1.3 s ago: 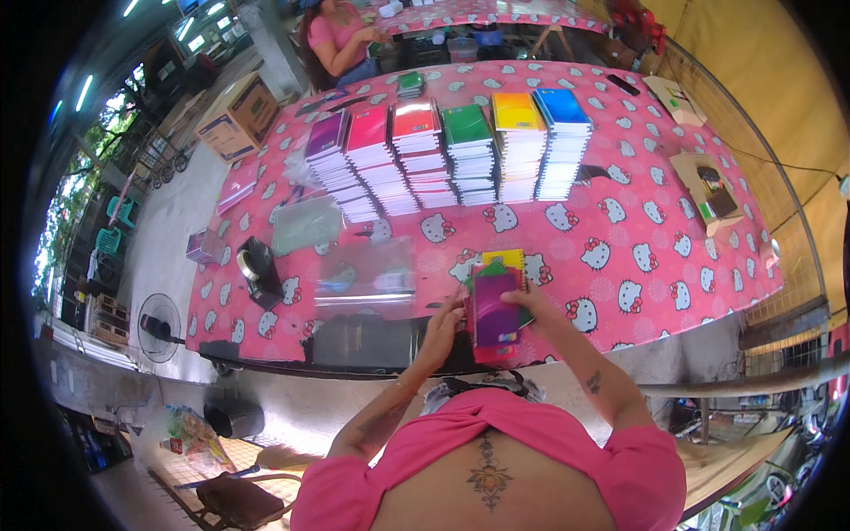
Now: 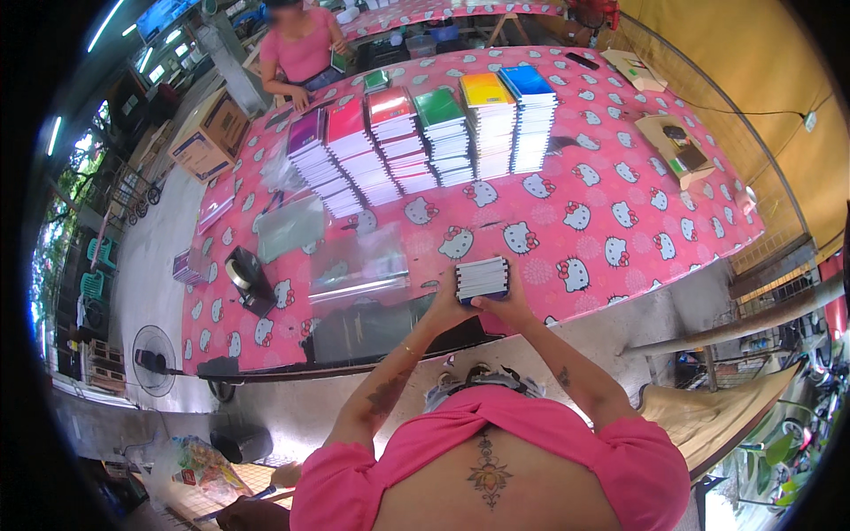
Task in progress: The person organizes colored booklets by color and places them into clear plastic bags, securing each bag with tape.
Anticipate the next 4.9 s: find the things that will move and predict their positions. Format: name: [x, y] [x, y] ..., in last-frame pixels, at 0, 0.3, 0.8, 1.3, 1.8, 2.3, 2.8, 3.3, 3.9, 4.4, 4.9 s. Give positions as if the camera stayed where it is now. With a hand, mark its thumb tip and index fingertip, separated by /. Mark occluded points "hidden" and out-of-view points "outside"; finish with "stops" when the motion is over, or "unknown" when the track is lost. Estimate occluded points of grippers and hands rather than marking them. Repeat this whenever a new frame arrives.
stack of colored spiral booklets: [482, 280] [477, 284] [489, 281] [339, 289] [354, 282] [345, 279] stops
clear plastic wrapping sheet: [361, 285] [361, 285] [361, 285] [361, 285] [361, 285] [361, 285] [352, 299] [360, 273] [353, 272] stops
left hand: [485, 306]/[466, 268] [473, 313]/[458, 260] [493, 303]/[478, 259] [335, 280]/[332, 287] [348, 273]/[340, 288] [336, 307]/[339, 310] [338, 343]/[339, 333] [325, 283]/[332, 288] [325, 290]/[332, 294] [317, 293]/[324, 295] [346, 243]/[346, 243]
right hand: [472, 302]/[494, 253] [470, 308]/[485, 267] [476, 306]/[486, 262] [400, 293]/[395, 256] [391, 276]/[396, 253] [405, 305]/[409, 297] [400, 330]/[403, 322] [402, 270]/[402, 273] [394, 274]/[395, 278] [341, 322]/[337, 296] [342, 323]/[337, 296]

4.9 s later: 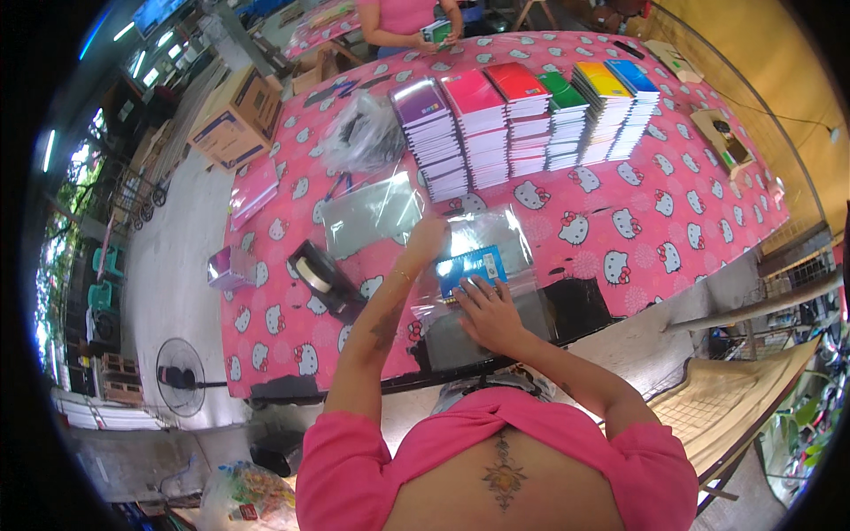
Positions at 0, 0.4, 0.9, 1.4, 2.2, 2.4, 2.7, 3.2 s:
left hand: [447, 230]/[445, 231] [458, 229]/[455, 221] [466, 260]/[464, 253] [472, 279]/[471, 269] [473, 290]/[462, 266] [423, 291]/[401, 278] [335, 293]/[338, 297] [347, 312]/[346, 315]
right hand: [463, 321]/[458, 291] [468, 321]/[464, 289] [461, 319]/[460, 289] [462, 320]/[458, 289] [486, 289]/[477, 267] [483, 294]/[476, 269] [489, 294]/[481, 270] [491, 294]/[483, 272]

